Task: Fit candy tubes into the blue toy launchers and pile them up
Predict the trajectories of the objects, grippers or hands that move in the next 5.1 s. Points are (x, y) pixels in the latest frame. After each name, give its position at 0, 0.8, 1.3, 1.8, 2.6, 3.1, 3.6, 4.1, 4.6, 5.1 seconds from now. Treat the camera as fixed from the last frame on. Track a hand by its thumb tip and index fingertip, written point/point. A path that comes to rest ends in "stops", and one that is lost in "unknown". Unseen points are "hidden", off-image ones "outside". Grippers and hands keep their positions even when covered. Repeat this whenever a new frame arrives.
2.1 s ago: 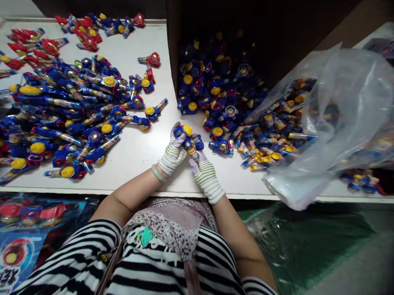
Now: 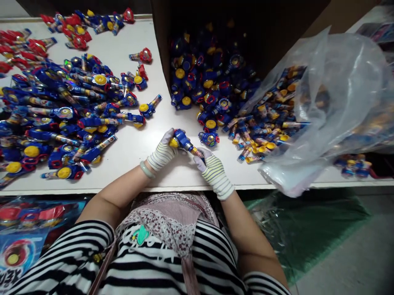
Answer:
blue toy launcher: (180, 139) (182, 145) (168, 139) hidden hidden hidden hidden hidden hidden hidden
candy tube: (197, 152) (192, 165) (184, 161) hidden hidden hidden hidden hidden hidden hidden
blue toy launcher: (209, 138) (209, 138) (209, 138) (209, 138) (175, 132) (171, 132) (173, 133) (172, 136) (164, 135) (151, 133)
candy tube: hidden hidden hidden hidden (208, 145) (202, 153) (192, 148) (187, 154) (185, 155) (176, 157)
left hand: (177, 129)/(183, 133) (189, 154)/(184, 141) (170, 141)/(168, 132) (193, 132)/(195, 114) (182, 126)/(180, 125) (175, 128)/(172, 122) (181, 131)/(175, 123) (180, 133)/(175, 126) (176, 133)/(174, 125) (170, 132)/(172, 125)
right hand: (195, 156)/(194, 148) (193, 156)/(183, 168) (184, 160)/(179, 163) (231, 135)/(226, 132) (205, 144)/(201, 140) (195, 151)/(199, 146) (187, 151)/(191, 146) (180, 154)/(185, 156) (183, 150)/(180, 160) (175, 149)/(170, 161)

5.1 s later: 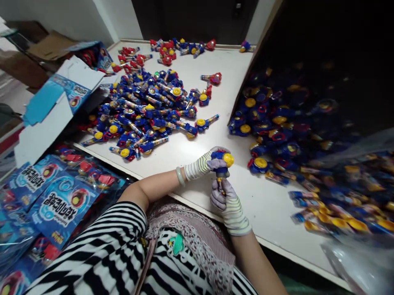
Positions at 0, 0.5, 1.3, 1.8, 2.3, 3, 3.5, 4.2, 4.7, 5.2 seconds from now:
blue toy launcher: (260, 166) (260, 166) (227, 177) (224, 178) (212, 169) (198, 156) hidden hidden hidden hidden
candy tube: hidden hidden (244, 193) (236, 196) (226, 189) (212, 174) hidden hidden hidden hidden
blue toy launcher: hidden hidden (262, 162) (262, 162) (262, 162) (262, 162) (262, 162) (238, 170) (238, 180) (217, 155)
candy tube: hidden hidden hidden hidden hidden hidden hidden (249, 188) (239, 200) (218, 176)
left hand: (230, 162)/(229, 153) (175, 87)/(172, 73) (239, 176)/(239, 177) (238, 173)/(234, 177) (224, 161)/(222, 167) (212, 156)/(210, 161) unknown
right hand: (224, 177)/(212, 186) (282, 193)/(279, 184) (241, 194)/(239, 189) (231, 189)/(227, 195) (224, 182)/(220, 191) (222, 182)/(218, 181) (274, 181)/(277, 173) (246, 189)/(245, 181) (245, 191)/(227, 197) (227, 182)/(216, 180)

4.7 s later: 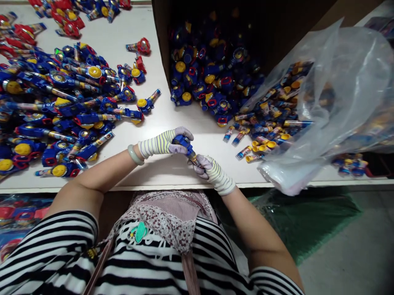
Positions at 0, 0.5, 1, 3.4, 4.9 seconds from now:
blue toy launcher: (183, 144) (156, 129) hidden hidden hidden
candy tube: (196, 161) (171, 148) hidden hidden hidden
blue toy launcher: hidden hidden hidden (229, 132) (168, 142)
candy tube: hidden hidden hidden (239, 137) (181, 156)
left hand: (189, 150)/(190, 139) (158, 130)/(162, 123) (181, 102)/(185, 78) (215, 128)/(223, 114) (173, 128)/(172, 133)
right hand: (196, 151)/(188, 163) (179, 150)/(173, 152) (222, 130)/(234, 125) (236, 140)/(245, 135) (178, 153)/(176, 149)

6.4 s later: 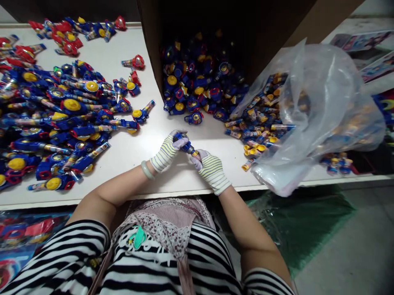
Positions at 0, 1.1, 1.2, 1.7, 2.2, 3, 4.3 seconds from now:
candy tube: (196, 155) (190, 168) (190, 170) hidden hidden hidden hidden
blue toy launcher: (194, 118) (194, 118) (194, 118) (194, 118) (194, 118) (176, 142) hidden
left hand: (188, 138)/(186, 131) (189, 149)/(187, 139) (189, 150)/(187, 140) unknown
right hand: (191, 156)/(194, 152) (189, 158)/(182, 168) (190, 157)/(181, 167) (177, 149)/(176, 146) (225, 138)/(226, 131) (187, 155)/(189, 152) (241, 131)/(248, 127)

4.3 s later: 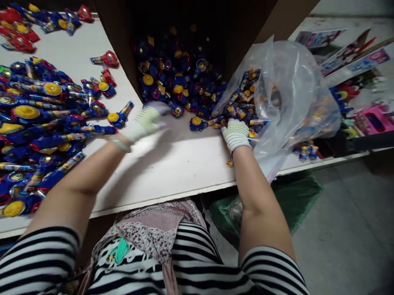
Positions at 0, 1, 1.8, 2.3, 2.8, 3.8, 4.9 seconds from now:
blue toy launcher: (198, 124) (168, 166) (165, 150) (110, 127) hidden hidden hidden
candy tube: hidden (188, 171) (180, 162) (139, 132) hidden hidden hidden
blue toy launcher: hidden hidden hidden hidden hidden (169, 136) (160, 155)
candy tube: hidden hidden hidden hidden hidden (197, 144) (176, 170)
left hand: (179, 126)/(180, 113) (164, 174)/(176, 162) (173, 147)/(171, 143) (138, 130)/(135, 126) unknown
right hand: (223, 127)/(229, 122) (180, 170)/(181, 173) (175, 164)/(179, 161) (182, 162)/(185, 150) (208, 139)/(212, 133) (192, 146)/(190, 138) (171, 162)/(169, 169)

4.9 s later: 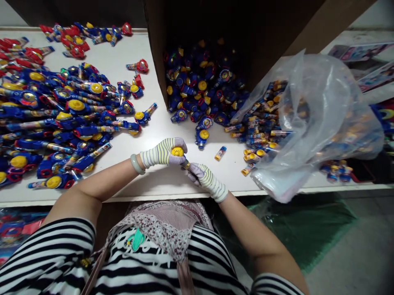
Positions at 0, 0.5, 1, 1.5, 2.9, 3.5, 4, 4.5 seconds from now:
blue toy launcher: (179, 154) (164, 151) hidden hidden hidden hidden hidden hidden
candy tube: (191, 171) (182, 167) hidden hidden hidden hidden hidden hidden
blue toy launcher: (203, 137) (203, 137) (203, 137) (191, 141) (172, 142) hidden hidden hidden
candy tube: (220, 153) (220, 153) (209, 146) (202, 159) (184, 161) hidden hidden hidden
blue toy launcher: hidden hidden hidden (207, 122) (207, 122) (209, 120) (197, 136) (187, 142)
candy tube: hidden hidden hidden hidden hidden hidden (223, 147) (200, 155)
left hand: (184, 158)/(184, 153) (167, 148)/(166, 143) (185, 127)/(182, 116) (194, 136)/(192, 132) (178, 145)/(176, 140) (206, 126)/(209, 112) (205, 136)/(199, 128) (192, 139)/(189, 140)
right hand: (188, 162)/(184, 170) (186, 168)/(183, 167) (210, 148)/(207, 140) (202, 162)/(201, 157) (187, 163)/(184, 158) (248, 128)/(259, 120) (221, 151)/(223, 143) (195, 157)/(198, 153)

